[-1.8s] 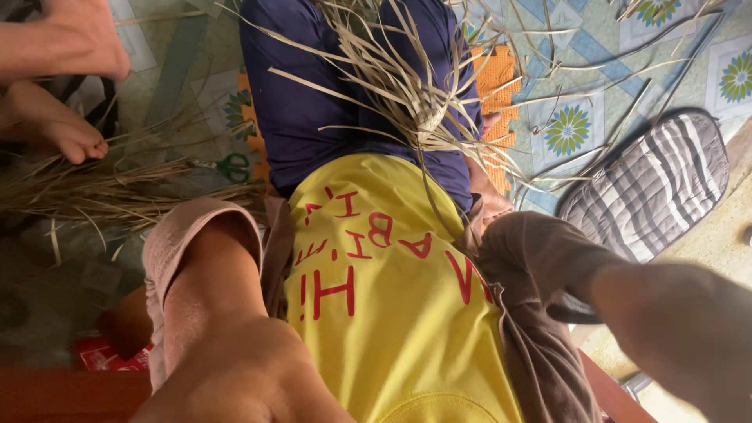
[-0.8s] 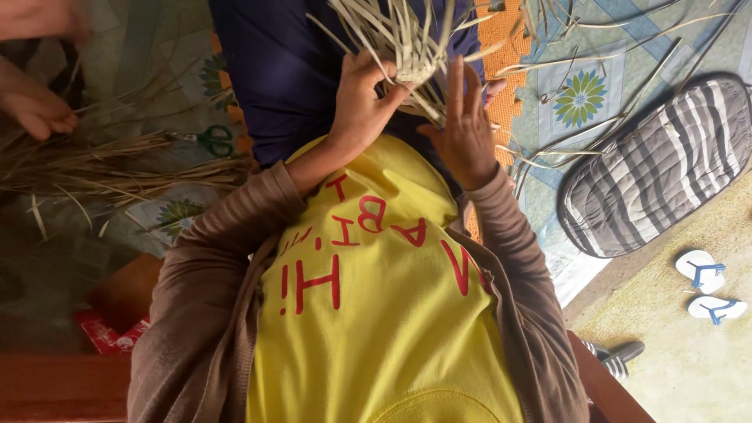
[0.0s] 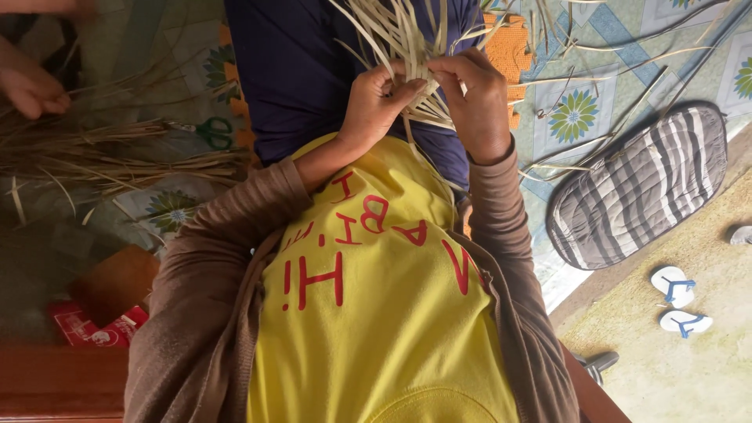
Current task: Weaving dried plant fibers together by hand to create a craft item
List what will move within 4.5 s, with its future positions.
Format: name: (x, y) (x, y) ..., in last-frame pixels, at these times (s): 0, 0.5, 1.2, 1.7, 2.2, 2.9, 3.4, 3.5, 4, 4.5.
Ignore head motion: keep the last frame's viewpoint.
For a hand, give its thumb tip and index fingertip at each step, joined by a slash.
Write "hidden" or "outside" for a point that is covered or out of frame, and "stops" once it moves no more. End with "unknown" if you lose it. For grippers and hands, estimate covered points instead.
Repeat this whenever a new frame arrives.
partly woven bundle of dried leaf strips: (419, 78) (426, 85) (435, 86) (422, 85) (432, 81) (432, 75) (430, 85) stops
left hand: (421, 87)/(413, 87) (419, 90)/(416, 79) (432, 90)/(405, 107) (419, 81)/(399, 96) (417, 96)/(419, 85) (422, 96)/(418, 83) (423, 90)/(419, 86) (422, 91)/(423, 85) (424, 92)/(419, 88) (429, 92)/(414, 95)
right hand: (435, 75)/(431, 66) (427, 101)/(446, 95) (465, 84)/(483, 48) (485, 126)/(513, 116) (458, 87)/(460, 61) (569, 104)/(566, 102) (421, 93)/(437, 73) (421, 100)/(438, 79) (414, 108)/(445, 80) (436, 116)/(437, 112)

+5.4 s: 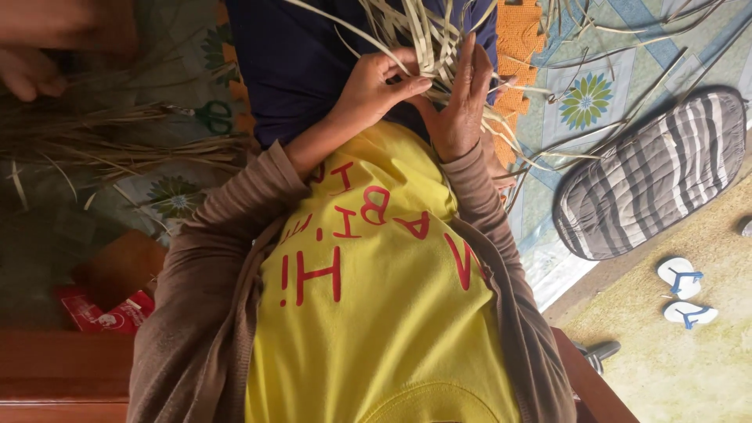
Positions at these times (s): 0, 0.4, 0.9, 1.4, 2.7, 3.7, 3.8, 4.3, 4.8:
partly woven bundle of dried leaf strips: (437, 71) (432, 70) (437, 75) (440, 73) (447, 55) (436, 62) (434, 57) (432, 61) (434, 65)
left hand: (428, 88)/(431, 71) (425, 87)/(424, 73) (423, 73)/(421, 59) (429, 83)/(417, 83) (347, 28)/(334, 43) (420, 70)/(418, 73) (416, 64)/(414, 60) (415, 42)/(393, 55) (419, 73)/(399, 78)
right hand: (404, 87)/(467, 39) (415, 77)/(442, 41) (432, 108)/(430, 99) (517, 91)/(508, 70) (436, 70)/(449, 46) (434, 86)/(427, 78) (432, 88)/(428, 87) (433, 87)/(432, 119) (435, 80)/(437, 121)

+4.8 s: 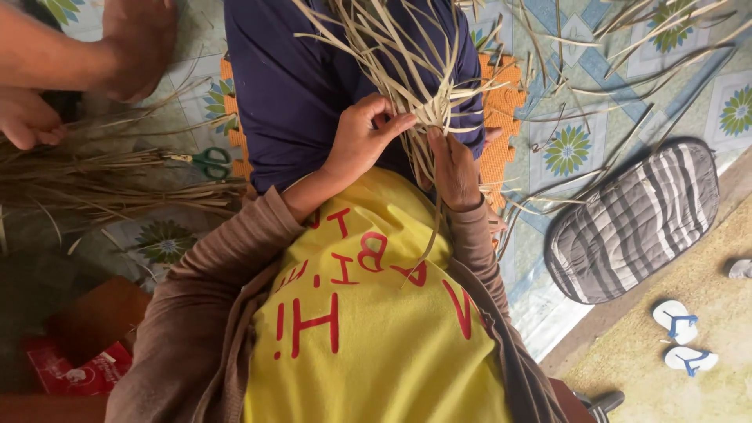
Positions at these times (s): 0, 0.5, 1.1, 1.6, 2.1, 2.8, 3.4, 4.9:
partly woven bundle of dried leaf strips: (431, 114) (412, 112) (382, 127) (377, 134) (395, 143) (404, 148) (400, 155) (381, 130)
left hand: (418, 122)/(400, 126) (409, 99)/(385, 95) (394, 81)/(391, 84) (389, 80)/(393, 87) (399, 95)/(404, 109) (399, 112)/(404, 117) (410, 155)/(418, 114) (342, 65)/(361, 91)
right hand: (433, 126)/(435, 162) (412, 137)/(419, 149) (401, 159)/(402, 133) (404, 149)/(396, 132) (428, 144)/(431, 138) (401, 158)/(420, 128) (416, 169)/(417, 164) (412, 146)/(420, 138)

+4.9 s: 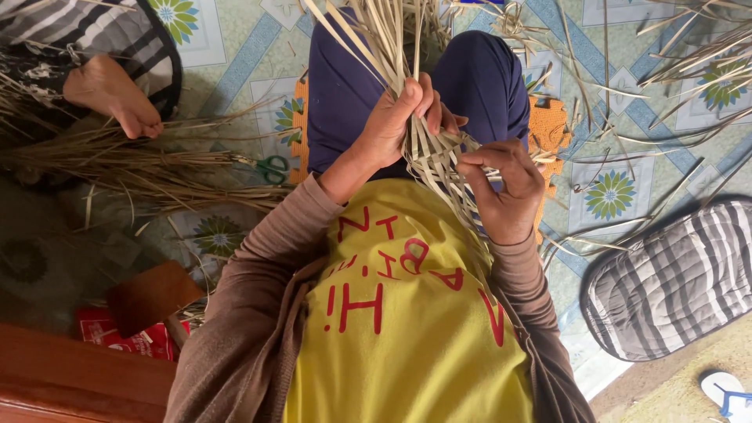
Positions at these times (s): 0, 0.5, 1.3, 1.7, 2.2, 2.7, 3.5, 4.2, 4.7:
partly woven bundle of dried leaf strips: (432, 148) (431, 152) (439, 140) (440, 134) (433, 145) (436, 135) (422, 110) (450, 89) (465, 89)
left hand: (409, 87)/(419, 113) (393, 77)/(411, 111) (419, 65)/(422, 100) (416, 62)/(420, 96) (411, 64)/(417, 104) (414, 59)/(419, 96) (384, 44)/(394, 75) (411, 2)/(429, 41) (476, 4)/(479, 21)
right hand: (458, 167)/(467, 160) (470, 168)/(481, 164) (449, 161)/(462, 155) (445, 159)/(459, 149) (453, 158)/(467, 150) (413, 194)/(472, 126) (438, 195)/(457, 173) (487, 148)/(503, 117) (411, 124)/(481, 78)

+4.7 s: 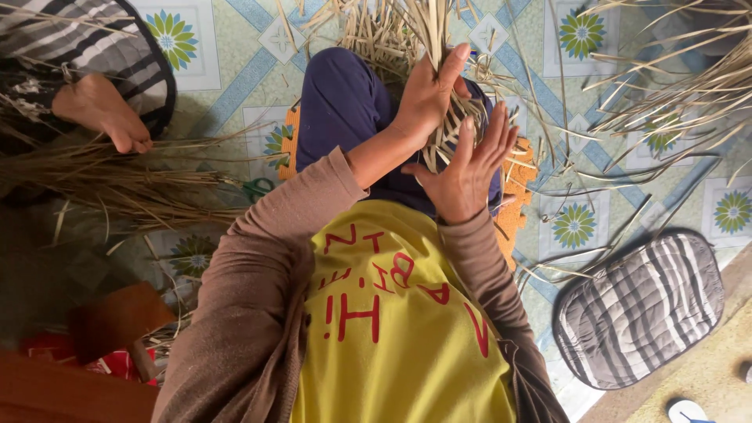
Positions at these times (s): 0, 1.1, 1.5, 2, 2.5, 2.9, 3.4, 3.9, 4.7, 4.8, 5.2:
partly woven bundle of dried leaf strips: (452, 123) (444, 145) (445, 143) (444, 147) (436, 138) (439, 142) (441, 145) (446, 145) (443, 128) (443, 129) (434, 123)
left hand: (466, 55)/(465, 70) (464, 53)/(467, 86) (460, 50)/(467, 79) (437, 46)/(454, 75) (422, 41)/(432, 76) (435, 50)/(441, 86) (440, 51)/(449, 87) (445, 54)/(454, 90) (418, 54)/(426, 78) (424, 54)/(430, 79) (374, 52)/(391, 71)
right hand: (402, 151)/(468, 114) (451, 155)/(470, 150) (441, 160)/(465, 150) (424, 166)/(501, 121) (417, 213)/(477, 143) (468, 166)/(482, 164) (437, 172)/(468, 157) (416, 177)/(474, 144) (426, 154)/(470, 112) (428, 165)/(443, 132) (427, 178)/(494, 119)

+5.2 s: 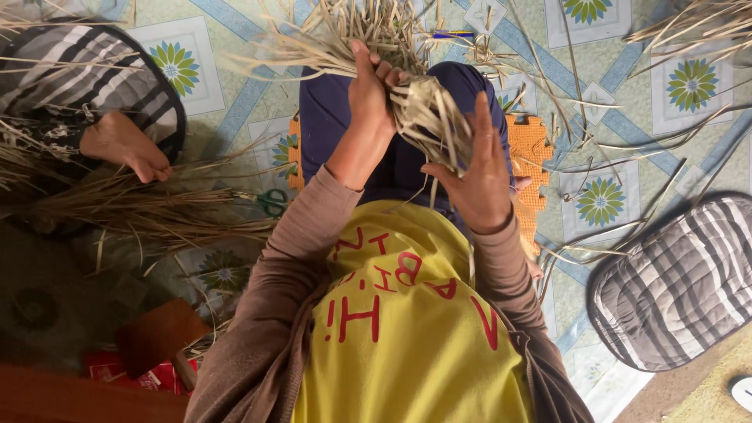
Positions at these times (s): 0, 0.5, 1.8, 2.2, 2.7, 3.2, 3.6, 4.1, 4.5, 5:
partly woven bundle of dried leaf strips: (425, 110) (447, 95) (443, 92) (455, 115) (437, 134) (466, 142) (470, 156) (446, 142) (443, 135) (432, 158)
left hand: (352, 48)/(373, 65) (448, 13)/outside outside (429, 28)/(439, 29) (414, 45)/(433, 50) (486, 157)/(526, 76) (437, 178)/(432, 151) (424, 197)/(437, 183) (431, 154)/(422, 147) (430, 159)/(426, 154)
right hand: (422, 169)/(480, 100) (430, 149)/(431, 139) (453, 218)/(446, 189) (427, 188)/(497, 80) (424, 148)/(471, 108) (444, 148)/(469, 120) (452, 148)/(475, 122) (452, 145)/(471, 122) (473, 156)/(476, 134) (488, 194)/(486, 173)

